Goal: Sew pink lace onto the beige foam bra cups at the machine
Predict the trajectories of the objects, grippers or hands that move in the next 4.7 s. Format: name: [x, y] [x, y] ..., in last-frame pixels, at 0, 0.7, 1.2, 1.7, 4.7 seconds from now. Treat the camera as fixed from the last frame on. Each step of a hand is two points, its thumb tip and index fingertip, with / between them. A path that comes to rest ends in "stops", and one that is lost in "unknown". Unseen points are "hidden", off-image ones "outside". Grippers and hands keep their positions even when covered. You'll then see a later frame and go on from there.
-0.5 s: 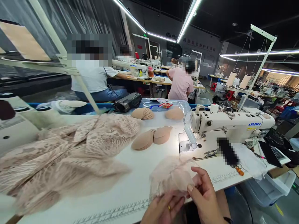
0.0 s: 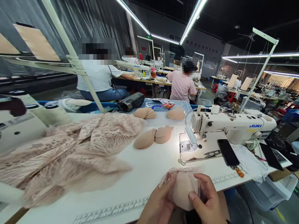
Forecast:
beige foam bra cup with pink lace: [182, 188] [187, 192] [192, 193] [189, 188] [186, 164]
right hand: [193, 191]/[195, 175] [199, 179]/[201, 168] [199, 176]/[200, 164] [202, 185]/[202, 165] [199, 153]/[193, 157]

